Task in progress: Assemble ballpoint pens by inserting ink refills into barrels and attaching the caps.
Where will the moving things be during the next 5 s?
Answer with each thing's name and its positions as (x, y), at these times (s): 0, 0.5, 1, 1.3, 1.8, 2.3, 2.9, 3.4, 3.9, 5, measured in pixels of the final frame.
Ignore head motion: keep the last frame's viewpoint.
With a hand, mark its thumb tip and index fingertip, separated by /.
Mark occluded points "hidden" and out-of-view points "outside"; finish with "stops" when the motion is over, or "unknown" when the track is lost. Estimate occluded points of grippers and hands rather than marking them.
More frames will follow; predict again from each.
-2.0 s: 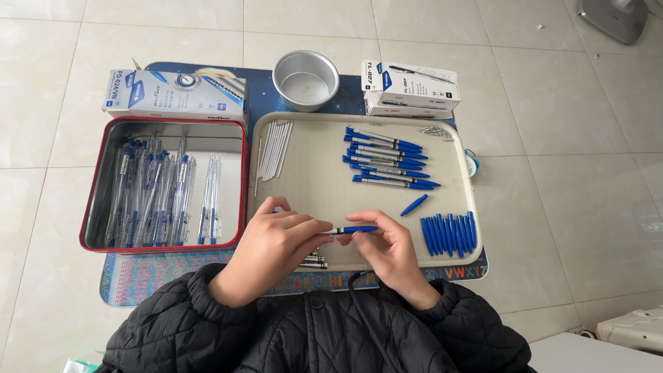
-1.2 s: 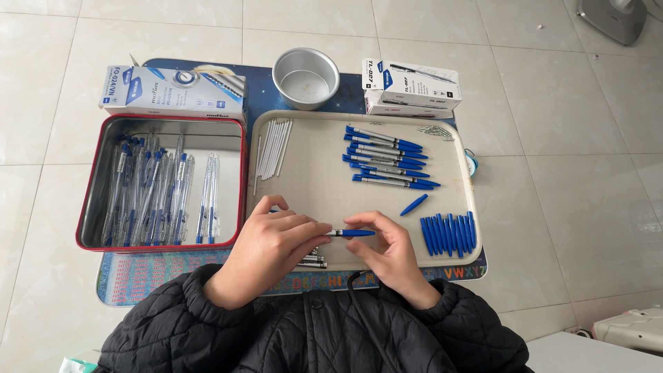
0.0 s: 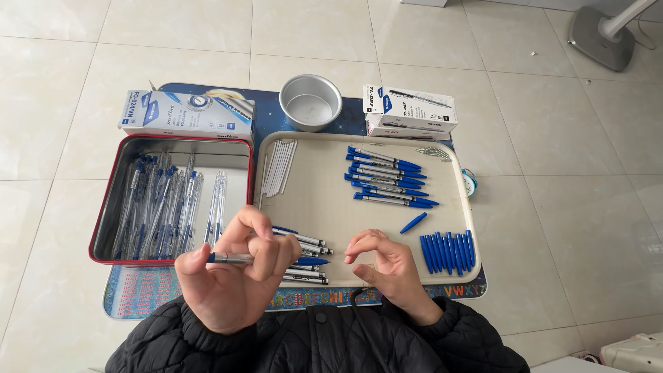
blue and silver ballpoint pen: (267, 260) (261, 254) (261, 254) (276, 265) (397, 189) (403, 176) hidden hidden hidden hidden
white ink refill: hidden hidden hidden hidden hidden hidden hidden (301, 177) (324, 247) (331, 252)
left hand: (205, 249)/(264, 244) (200, 250)/(264, 240) (198, 251)/(264, 238) (230, 277)/(279, 294) (266, 266)/(289, 207) (288, 266)/(311, 229) (276, 259)/(289, 237) (272, 254)/(286, 237) (323, 252)/(312, 219) (325, 253)/(332, 254)
right hand: (351, 268)/(350, 259) (351, 261)/(347, 258) (350, 259)/(348, 257) (354, 279)/(348, 253) (411, 198)/(407, 188) (413, 183)/(410, 179) (326, 160)/(322, 178) (317, 159)/(320, 179) (345, 225)/(344, 234) (464, 173)/(462, 173)

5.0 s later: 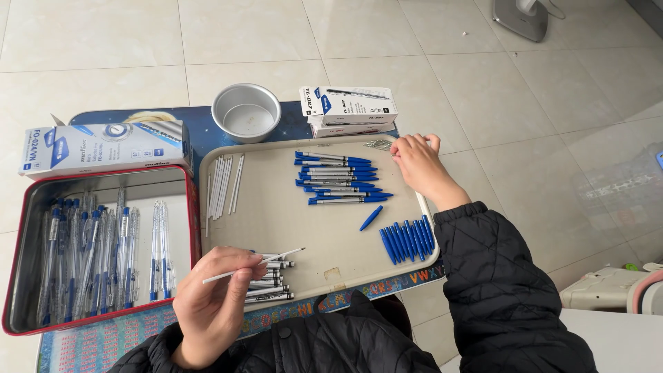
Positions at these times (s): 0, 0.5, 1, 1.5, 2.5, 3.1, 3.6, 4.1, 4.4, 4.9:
white ink refill: (254, 264) (253, 269) (289, 288) (296, 285) (284, 281) (293, 276) (298, 275) (324, 266) (339, 260) (319, 250)
small metal spring: hidden (395, 154) (347, 272) (345, 273) (319, 268) (324, 261) hidden hidden hidden hidden
blue pen grip cap: (371, 218) (371, 218) (371, 218) (371, 218) (372, 217) (369, 235) (342, 254) (350, 282) (351, 267) (347, 248)
left hand: (246, 267)/(255, 266) (246, 270)/(257, 267) (278, 293)/(289, 286) (289, 290)/(297, 283) (297, 281)/(300, 278) (302, 279)/(305, 274) (299, 278)/(302, 271) (331, 281)/(334, 266) (295, 248)/(298, 232) (271, 252)/(270, 241)
right hand: (398, 156)/(396, 157) (396, 164)/(396, 159) (357, 269)/(351, 263) (351, 277)/(345, 271) (373, 221)/(365, 214) (374, 233)/(365, 225) (347, 254)/(345, 250) (325, 284)/(313, 286) (349, 252)/(331, 270) (332, 255)/(328, 248)

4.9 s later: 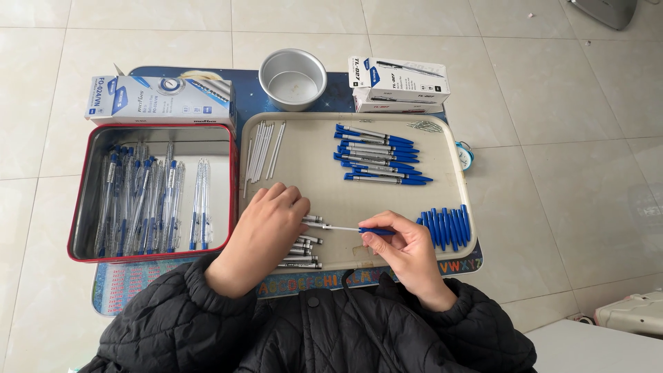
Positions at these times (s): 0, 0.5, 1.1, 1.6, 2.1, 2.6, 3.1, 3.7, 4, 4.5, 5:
blue pen grip cap: (378, 231) (380, 230) (376, 232) (374, 237) (364, 252) (365, 252) (360, 246) (360, 245) (358, 247) (359, 251) (360, 271)
silver pen barrel with blue clicker: (290, 219) (289, 220) (287, 224) (287, 233) (304, 245) (310, 248) (307, 245) (307, 245) (306, 248) (313, 265) (323, 285)
left hand: (301, 224)/(302, 214) (303, 222)/(304, 221) (308, 245)/(306, 212) (309, 239)/(308, 220) (331, 251)/(320, 250) (343, 255)/(331, 250) (333, 251)/(330, 245) (332, 249)/(333, 243) (326, 249)/(333, 246) (339, 284)/(316, 260) (300, 292)/(343, 280)
right hand: (364, 235)/(360, 228) (365, 233)/(362, 225) (361, 237)/(356, 226) (360, 242)/(356, 233) (345, 263)/(351, 248) (358, 255)/(347, 235) (356, 247)/(349, 249) (350, 246)/(343, 243) (352, 246)/(345, 248) (352, 259)/(345, 253) (354, 277)/(345, 267)

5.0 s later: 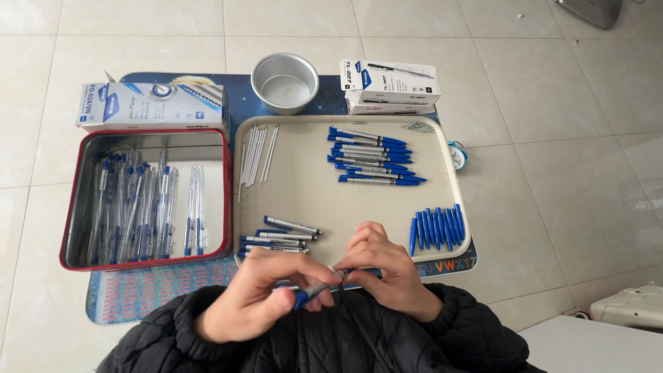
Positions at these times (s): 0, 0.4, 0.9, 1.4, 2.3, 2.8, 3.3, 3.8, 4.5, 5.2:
blue pen grip cap: (352, 274) (393, 184) (394, 146) hidden hidden hidden hidden hidden hidden hidden
silver pen barrel with blue clicker: (316, 289) (352, 181) (356, 145) hidden hidden hidden hidden hidden hidden hidden
silver pen barrel with blue clicker: (289, 288) (289, 288) (289, 288) (272, 291) (276, 301) (286, 218) (292, 214) stops
silver pen barrel with blue clicker: (287, 280) (287, 280) (287, 280) (287, 280) (283, 292) (280, 235) (281, 225) stops
left hand: (291, 297)/(335, 283) (295, 277)/(303, 248) (266, 298)/(261, 291) (266, 296)/(257, 292) (263, 312)/(257, 302) (247, 245)/(255, 255) (251, 216)/(259, 226) (264, 157)/(263, 160) stops
right hand: (348, 279)/(339, 270) (392, 195)/(393, 188) (383, 149)/(384, 147) (383, 170)/(387, 163) (445, 201)/(446, 200) (441, 209)/(441, 205) (443, 167)/(444, 164) (437, 138)/(432, 134) (426, 139)/(426, 141) (453, 172)/(455, 170)

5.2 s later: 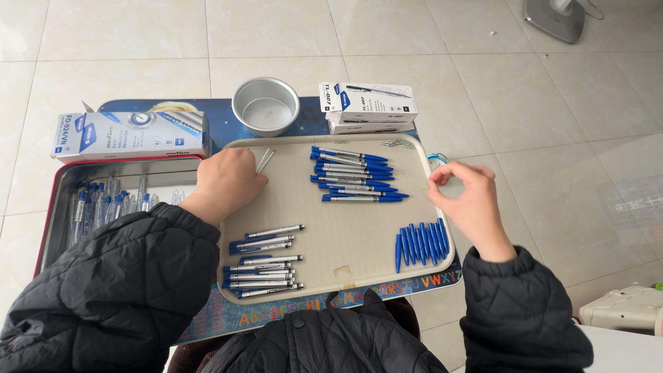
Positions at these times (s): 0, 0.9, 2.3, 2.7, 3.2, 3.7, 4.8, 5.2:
silver pen barrel with blue clicker: (275, 231) (275, 231) (275, 231) (275, 231) (275, 231) hidden (278, 240) (302, 254)
white ink refill: (259, 164) (360, 263) (331, 260) (322, 251) (330, 254) hidden (341, 249) (341, 258)
small metal spring: (430, 181) (395, 250) (358, 252) (346, 247) (346, 253) hidden hidden hidden
blue pen grip cap: (398, 253) (398, 253) (386, 256) (374, 256) (372, 256) (374, 260) (377, 254) (367, 262)
left hand: (253, 176)/(246, 179) (329, 279)/(341, 263) (319, 267)/(326, 260) (299, 255)/(302, 259) (281, 264)/(297, 268) (356, 264)/(355, 211) (279, 245)/(290, 240) (305, 259)/(316, 254)
right hand: (428, 185)/(430, 184) (404, 249)/(402, 246) (381, 254)/(389, 261) (369, 257)/(375, 255) (369, 256)/(371, 255) (375, 268)/(375, 256) (370, 261)/(367, 248) (359, 271)/(360, 255)

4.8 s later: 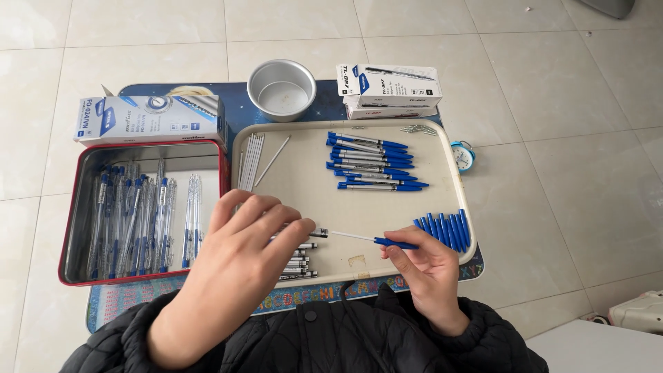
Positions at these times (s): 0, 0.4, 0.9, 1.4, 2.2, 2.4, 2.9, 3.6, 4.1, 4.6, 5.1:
silver pen barrel with blue clicker: (293, 227) (317, 242) (324, 258) (325, 259) (325, 258) (325, 258) (326, 258) (327, 257) (326, 256) (326, 261) (317, 283)
blue pen grip cap: (396, 243) (385, 251) (377, 264) (379, 261) (378, 259) (378, 259) (379, 259) (379, 259) (378, 257) (377, 262) (369, 276)
left hand: (294, 232)/(306, 227) (321, 246)/(332, 242) (342, 259)/(338, 257) (341, 264)/(347, 251) (346, 267)/(340, 244) (344, 261)/(336, 258) (342, 261)/(315, 266) (342, 261)/(329, 256) (343, 264)/(329, 258) (343, 268)/(334, 261) (278, 292)/(336, 299)
right hand: (388, 251)/(385, 237) (376, 260)/(378, 244) (362, 271)/(364, 257) (370, 270)/(367, 256) (365, 264)/(363, 257) (367, 265)/(363, 257) (367, 265)/(366, 256) (367, 265)/(365, 254) (367, 265)/(365, 256) (364, 267)/(363, 261) (346, 288)/(353, 279)

